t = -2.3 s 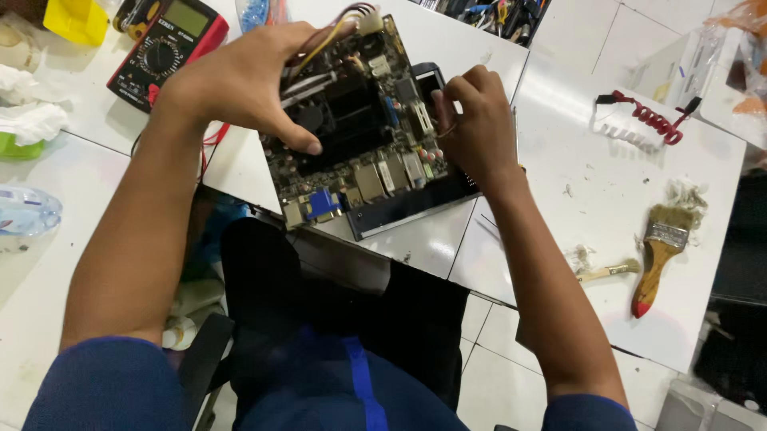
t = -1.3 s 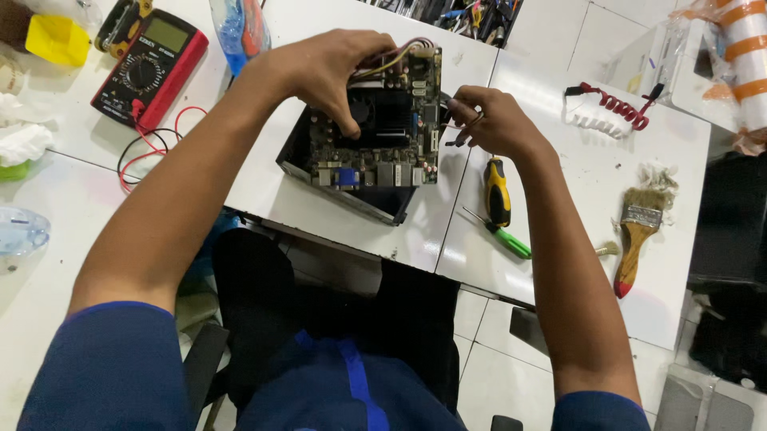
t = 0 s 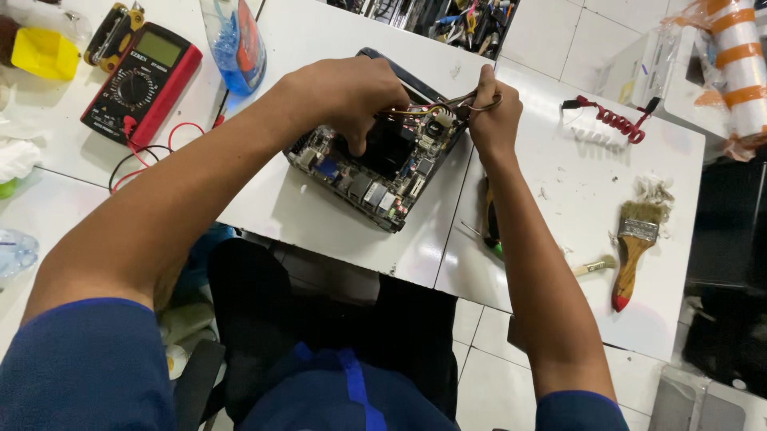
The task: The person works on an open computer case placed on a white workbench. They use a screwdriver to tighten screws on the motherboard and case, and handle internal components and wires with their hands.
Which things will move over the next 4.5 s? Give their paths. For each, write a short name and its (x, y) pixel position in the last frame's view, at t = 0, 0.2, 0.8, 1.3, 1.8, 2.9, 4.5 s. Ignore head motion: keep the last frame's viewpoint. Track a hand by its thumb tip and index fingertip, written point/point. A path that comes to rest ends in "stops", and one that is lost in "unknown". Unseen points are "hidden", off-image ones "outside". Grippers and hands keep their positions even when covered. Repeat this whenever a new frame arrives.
motherboard with black fan: (383, 150) (384, 148) (375, 150) (378, 146) (379, 152) (380, 161) (394, 176)
open black computer case: (381, 139) (381, 139) (381, 139) (381, 139) (381, 139) (382, 147) (381, 168)
bundle of case connector wires: (477, 103) (478, 102) (470, 104) (469, 104) (468, 103) (458, 122) hidden
left hand: (350, 148)/(373, 123) (349, 142)/(376, 116) (367, 142)/(375, 128) (362, 142)/(404, 112) (366, 142)/(410, 116) (380, 187)/(408, 141) (415, 227)/(413, 160)
right hand: (488, 66)/(470, 109) (494, 66)/(475, 109) (488, 63)/(467, 103) (482, 62)/(461, 102) (480, 61)/(459, 102) (445, 96)/(446, 95) unknown

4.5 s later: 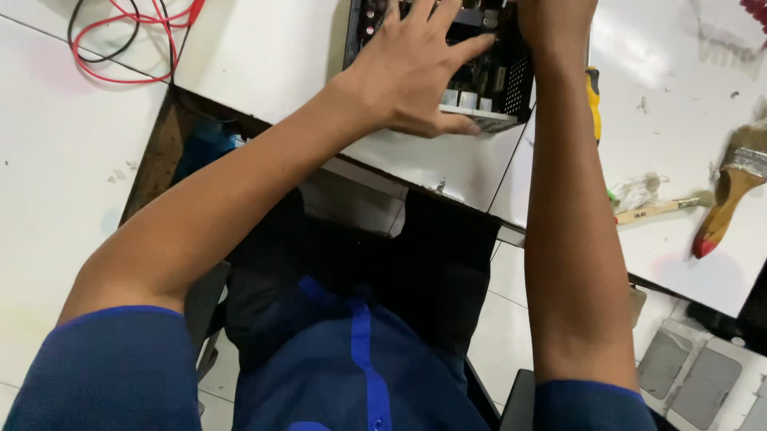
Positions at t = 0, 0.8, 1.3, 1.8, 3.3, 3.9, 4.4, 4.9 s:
motherboard with black fan: (461, 57) (471, 62) (443, 75) (435, 94) (436, 72) (435, 68) (429, 71) (434, 77)
open black computer case: (446, 42) (451, 43) (447, 57) (443, 72) (436, 57) (435, 53) (421, 54) (426, 56)
bundle of case connector wires: hidden hidden (566, 10) (561, 28) (551, 60) stops
yellow and black screwdriver: (593, 93) (593, 93) (593, 93) (593, 93) (593, 93) outside (620, 134) (591, 144)
wide wooden paintbrush: (738, 180) (738, 180) (738, 180) (738, 180) (738, 180) (738, 180) (738, 180) outside
left hand: (481, 130)/(490, 36) (477, 124)/(488, 21) (470, 181)/(484, 72) (458, 196)/(480, 80) (396, 175)/(471, 81) (395, 157)/(463, 76) (389, 143)/(455, 72) (395, 137)/(459, 71)

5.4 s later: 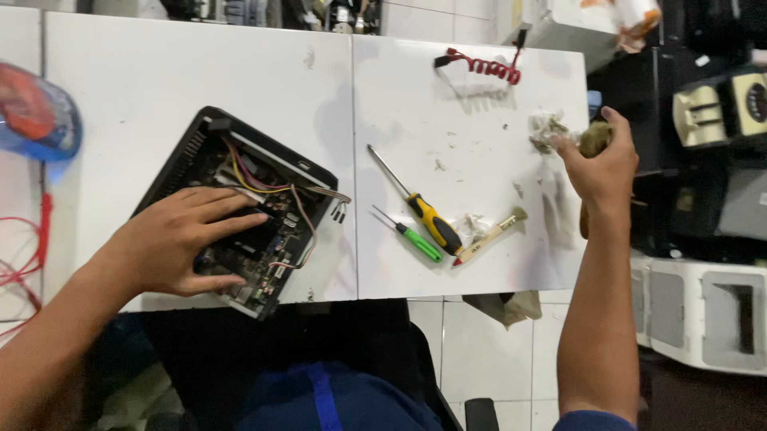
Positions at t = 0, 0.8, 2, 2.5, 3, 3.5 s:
motherboard with black fan: (249, 230) (234, 233) (244, 233) (245, 231) (252, 227) (251, 215)
open black computer case: (242, 213) (231, 215) (233, 213) (234, 210) (232, 207) (237, 197)
yellow and black screwdriver: (419, 206) (419, 206) (437, 176) (413, 187) stops
wide wooden paintbrush: (592, 162) (516, 170) (513, 191) stops
crumpled dirty tissue: (549, 129) (549, 129) (549, 129) (510, 124) (516, 132) (518, 126)
left hand: (242, 284)/(265, 218) (239, 285)/(256, 221) (243, 278)/(260, 217) (242, 280)/(261, 215) (202, 274)/(275, 232) (210, 264)/(278, 220)
right hand: (557, 138)/(603, 110) (481, 177)/(516, 136) (434, 195)/(434, 161) (507, 141)/(518, 120) (537, 137)/(535, 133) (512, 135)/(525, 109)

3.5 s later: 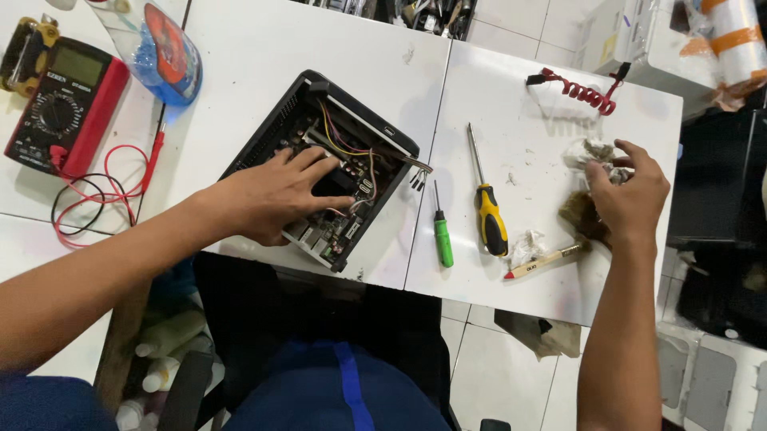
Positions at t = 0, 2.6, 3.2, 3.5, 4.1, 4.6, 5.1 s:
motherboard with black fan: (330, 189) (303, 124) (288, 132) (287, 137) (285, 144) (289, 154) (308, 172)
open black computer case: (321, 170) (309, 105) (287, 114) (287, 118) (284, 127) (288, 136) (312, 152)
crumpled dirty tissue: (603, 159) (587, 204) (601, 185) (584, 194) (547, 222) (563, 215) (556, 205)
left hand: (283, 225)/(352, 199) (242, 53)/(224, 31) (227, 69)/(203, 56) (228, 78)/(202, 64) (228, 87)/(210, 76) (235, 101)/(214, 93) (250, 132)/(240, 117)
right hand: (594, 166)/(614, 144) (572, 202)/(577, 187) (590, 185)/(600, 166) (591, 167)/(589, 171) (552, 243)/(535, 227) (547, 233)/(559, 201) (563, 181)/(568, 169)

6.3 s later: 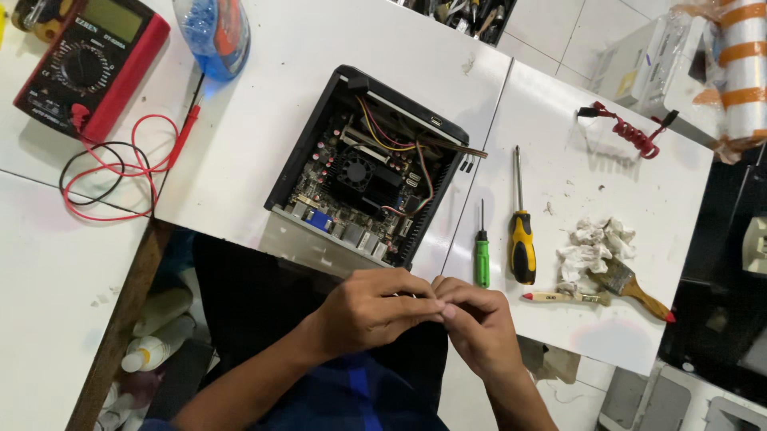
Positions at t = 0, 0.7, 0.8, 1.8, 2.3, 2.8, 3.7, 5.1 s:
motherboard with black fan: (364, 187) (364, 194) (374, 211) (382, 226) stops
open black computer case: (367, 174) (374, 182) (379, 200) (384, 209) (387, 213) stops
tiny screw: (441, 308) (332, 213) (345, 249) (365, 252) (368, 256) (370, 260) (404, 322) (387, 304)
left hand: (434, 312)/(440, 304) (335, 214)/(331, 208) (346, 248)/(346, 242) (362, 253)/(363, 246) (367, 255)/(366, 249) (369, 257)/(367, 250) (398, 330)/(399, 325) (389, 302)/(380, 298)
right hand: (443, 306)/(433, 309) (378, 221)/(384, 167) (386, 234)/(388, 188) (397, 252)/(391, 209) (395, 250)/(393, 208) (394, 250)/(395, 208) (407, 330)/(403, 324) (513, 245)/(541, 228)

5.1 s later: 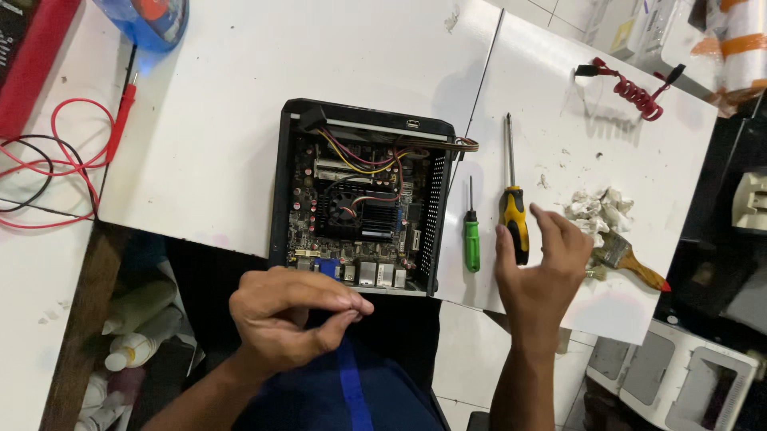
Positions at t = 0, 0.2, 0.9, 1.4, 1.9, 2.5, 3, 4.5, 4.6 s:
yellow and black screwdriver: (513, 196) (512, 198) (466, 319) (465, 338) (461, 343) (426, 359) (422, 344) (486, 297) (500, 269)
tiny screw: (360, 314) (362, 286) (380, 265) (371, 298) (368, 311) (333, 332) (352, 317) (442, 216) (446, 178)
left hand: (363, 311)/(351, 308) (353, 276)/(357, 272) (369, 265)/(380, 258) (360, 297)/(373, 289) (360, 314)/(366, 303) (331, 339)/(334, 325) (347, 325)/(349, 307) (375, 309)/(370, 187) (369, 310)/(378, 188)
right hand: (501, 227)/(532, 207) (502, 214)/(526, 193) (477, 341)/(485, 308) (478, 361)/(475, 318) (478, 365)/(459, 326) (440, 378)/(431, 336) (434, 365)/(422, 326) (496, 322)/(501, 285) (508, 295)/(521, 267)

